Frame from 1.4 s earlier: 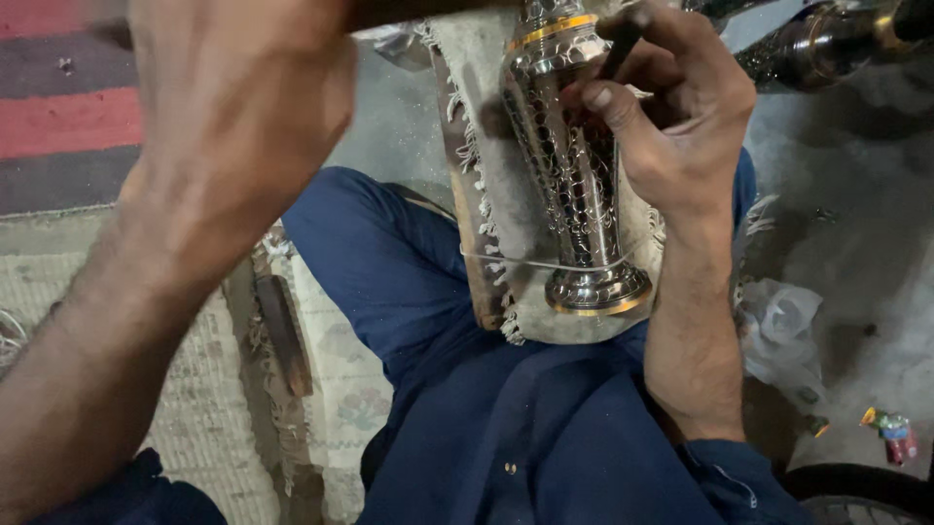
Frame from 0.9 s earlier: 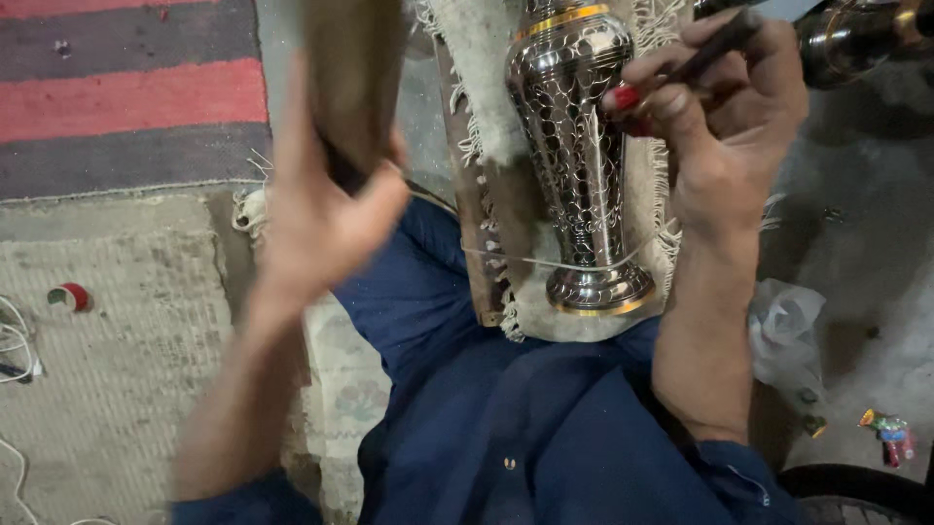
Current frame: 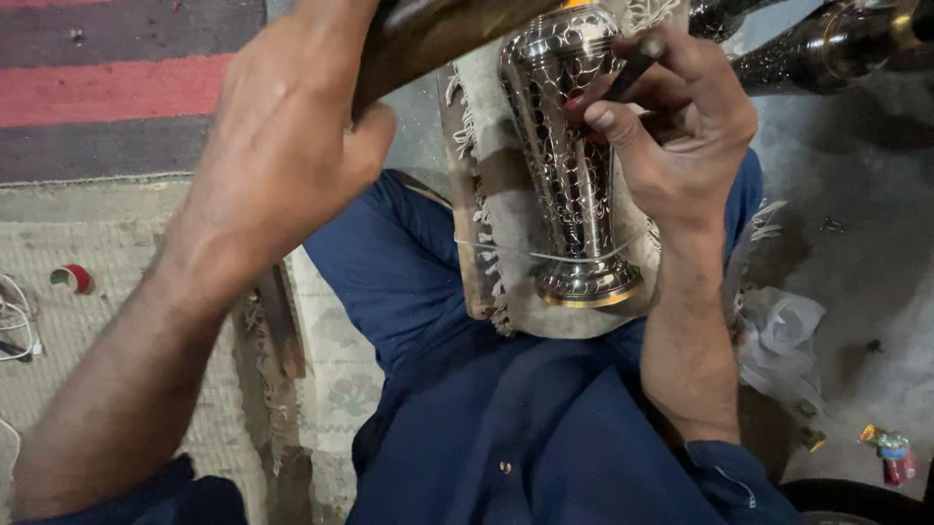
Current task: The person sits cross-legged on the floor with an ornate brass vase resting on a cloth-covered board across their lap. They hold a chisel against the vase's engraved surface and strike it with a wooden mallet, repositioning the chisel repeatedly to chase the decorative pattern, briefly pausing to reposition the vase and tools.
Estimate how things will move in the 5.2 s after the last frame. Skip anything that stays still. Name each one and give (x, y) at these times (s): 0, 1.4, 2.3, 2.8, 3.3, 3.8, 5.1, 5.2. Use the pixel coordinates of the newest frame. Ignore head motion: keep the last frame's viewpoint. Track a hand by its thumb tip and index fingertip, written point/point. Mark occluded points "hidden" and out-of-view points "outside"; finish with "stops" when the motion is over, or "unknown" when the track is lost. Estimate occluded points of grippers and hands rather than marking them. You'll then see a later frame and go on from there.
wooden mallet stick: (416, 41) (428, 37) outside outside (386, 16) (312, 108) (442, 46) (392, 14)
dark metal chisel: (622, 82) (617, 87) (624, 78) (620, 65) (617, 66) (605, 94) (593, 95) (594, 94)
left hand: (383, 104)/(375, 1) (346, 55)/(373, 18) (329, 29)/outside (358, 52)/outside (319, 64)/outside (444, 186)/(423, 133) (366, 95)/outside (362, 88)/outside
right hand: (597, 101)/(639, 54) (594, 103)/(627, 51) (603, 101)/(635, 43) (594, 90)/(624, 33) (607, 77)/(633, 23) (598, 116)/(607, 66) (586, 127)/(603, 67) (584, 128)/(602, 67)

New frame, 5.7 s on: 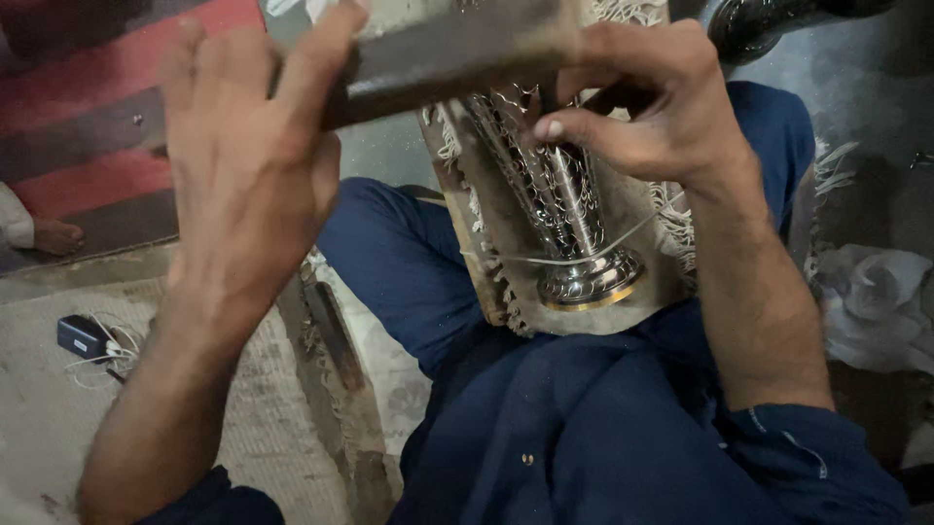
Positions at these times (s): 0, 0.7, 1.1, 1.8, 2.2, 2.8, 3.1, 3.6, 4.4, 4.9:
wooden mallet stick: (382, 76) (383, 60) (379, 70) (371, 78) (310, 84) (343, 96) (373, 72) (408, 78) (393, 62) (395, 30)
dark metal chisel: (549, 96) (548, 92) (551, 88) (536, 90) (611, 56) (565, 100) (568, 95) (568, 99) (565, 101) (572, 95)
left hand: (310, 125)/(315, 11) (317, 121)/(330, 2) (317, 133)/(348, 2) (309, 130)/(295, 3) (335, 167)/(302, 77) (400, 180)/(374, 125) (344, 155)/(325, 48) (343, 144)/(374, 11) (319, 104)/outside (331, 89)/outside
right hand: (546, 120)/(544, 63) (551, 122)/(542, 62) (552, 115)/(545, 48) (542, 121)/(541, 54) (578, 100)/(584, 41) (562, 131)/(572, 70) (562, 129)/(579, 58) (562, 127)/(571, 63) (562, 134)/(564, 75) (572, 127)/(577, 56)

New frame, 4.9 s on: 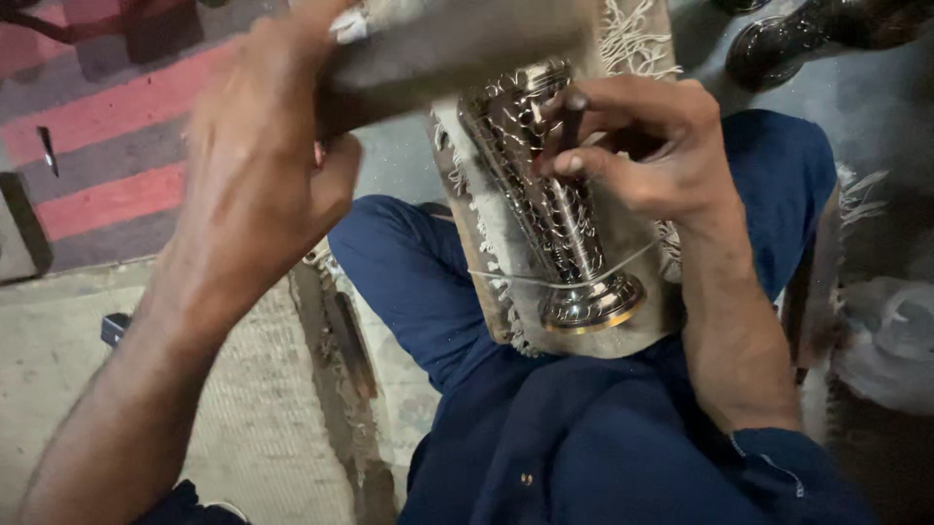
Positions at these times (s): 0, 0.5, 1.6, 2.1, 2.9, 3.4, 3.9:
wooden mallet stick: (394, 73) (404, 89) (361, 122) (354, 241) stops
dark metal chisel: (569, 128) (576, 127) (584, 91) hidden hidden hidden hidden
left hand: (336, 125)/(373, 18) (323, 130)/(379, 37) (308, 166)/(334, 68) (377, 268)/(363, 244) (377, 259)/(356, 239) (379, 253)/(359, 240) (380, 250)/(364, 242)
right hand: (570, 158)/(573, 93) (573, 153)/(580, 95) (598, 106)/(596, 63) (587, 111)/(627, 67) (766, 156)/(782, 197) (695, 305)/(679, 304) (725, 320)/(719, 329)

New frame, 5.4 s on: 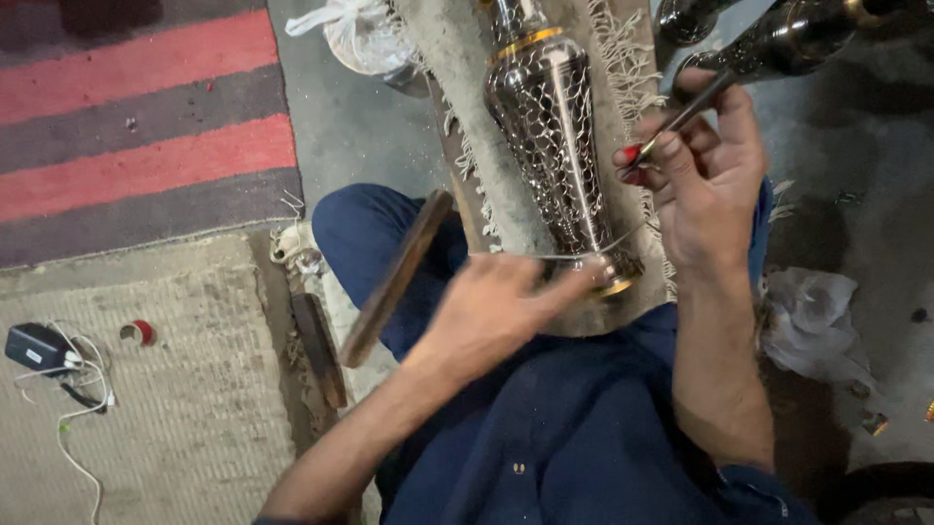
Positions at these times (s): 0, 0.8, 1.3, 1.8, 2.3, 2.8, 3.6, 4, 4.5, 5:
wooden mallet stick: (395, 279) (362, 224) (411, 153) (411, 132) (401, 134) (442, 121) (453, 111) (441, 111) (427, 111) (356, 151)
dark metal chisel: (677, 121) (604, 139) (601, 141) (600, 141) (603, 140) (605, 139) (605, 141) (604, 140) (604, 138) (599, 149)
engraved brass vase: (555, 149) (552, 169) stops
left hand: (547, 306)/(579, 265) (395, 279)/(381, 244) (400, 212)/(395, 135) (364, 122)/(402, 88) (387, 150)/(385, 117) (375, 124)/(400, 99) (383, 105)/(396, 106) (370, 97)/(368, 123) (350, 115)/(370, 119) (456, 209)/(428, 156)
right hand: (664, 133)/(686, 92) (584, 151)/(605, 119) (584, 152)/(608, 123) (577, 154)/(604, 122) (584, 147)/(612, 116) (588, 144)/(611, 115) (583, 148)/(615, 111) (585, 148)/(611, 109) (591, 157)/(617, 114) (585, 162)/(598, 122)

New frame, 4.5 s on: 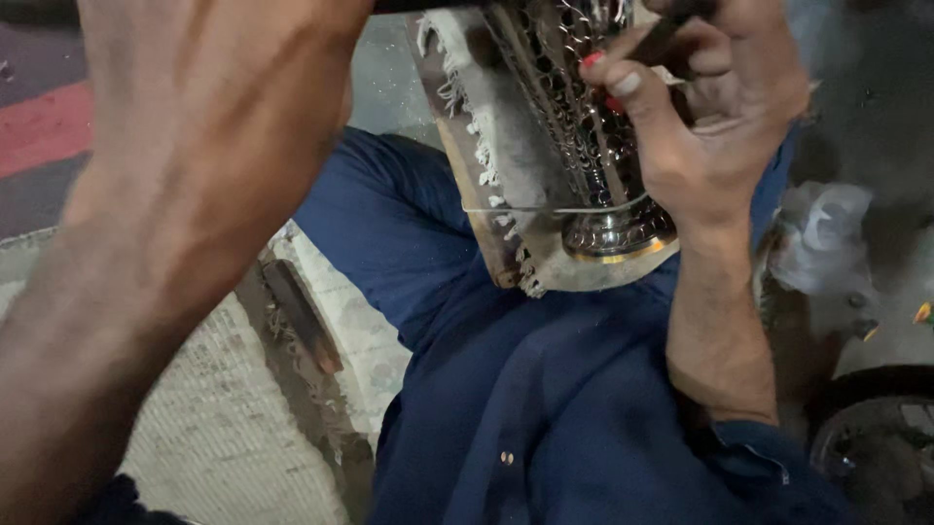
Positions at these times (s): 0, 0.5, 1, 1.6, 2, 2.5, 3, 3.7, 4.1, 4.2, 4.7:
wooden mallet stick: (409, 4) (313, 83) (370, 64) (359, 88) (386, 70) (402, 74) (393, 63) (389, 65) (387, 66) (377, 74) (405, 100)
dark metal chisel: (657, 36) (650, 53) (627, 69) (641, 58) (636, 59) (636, 60) (637, 58) (641, 59) (643, 60) (658, 56) (625, 76)
left hand: (283, 24)/(316, 29) (450, 154)/(407, 81) (358, 105)/(328, 66) (329, 145)/(314, 78) (312, 110)/(324, 72) (332, 102)/(347, 64) (340, 98)/(333, 72) (295, 73)/(317, 83) (301, 90)/(329, 86) (333, 107)/(323, 80) (390, 166)/(360, 84)
right hand: (632, 67)/outside (626, 75)/(652, 10) (595, 93)/(624, 22) (615, 78)/(652, 29) (612, 75)/(644, 18) (614, 73)/(644, 26) (614, 85)/(645, 28) (612, 90)/(651, 23) (610, 82)/(645, 17) (613, 83)/(645, 18) (608, 108)/(636, 42)

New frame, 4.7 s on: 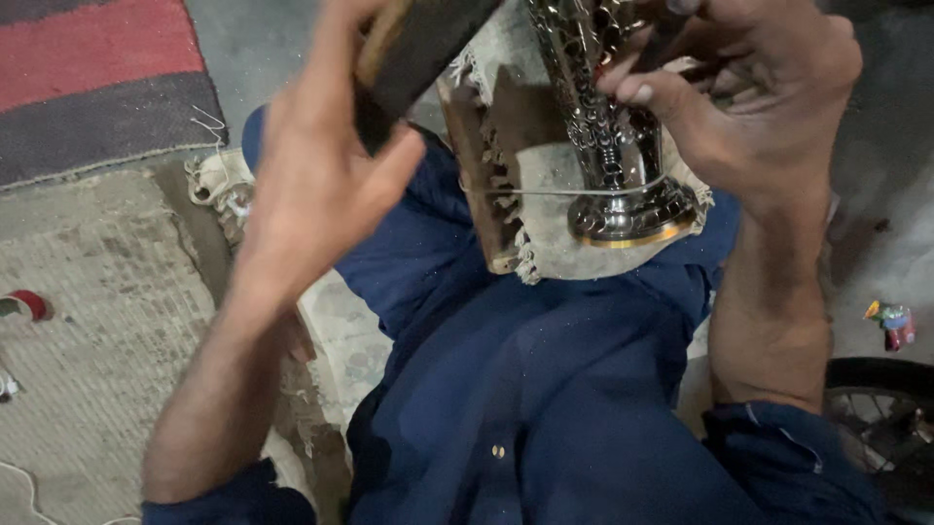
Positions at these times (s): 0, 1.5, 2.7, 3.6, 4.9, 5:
wooden mallet stick: (416, 51) (350, 25) (346, 50) (337, 67) (380, 34) (448, 45)
dark metal chisel: (657, 44) (656, 41) (652, 50) (646, 52) (622, 51) (622, 54)
left hand: (392, 128)/(368, 25) (335, 90)/(346, 1) (363, 108)/(350, 5) (460, 158)/(424, 100) (366, 126)/outside (369, 126)/outside
right hand: (633, 80)/(674, 6) (632, 86)/(668, 17) (633, 97)/(647, 39) (645, 79)/(657, 24) (625, 89)/(643, 24) (623, 92)/(640, 22)

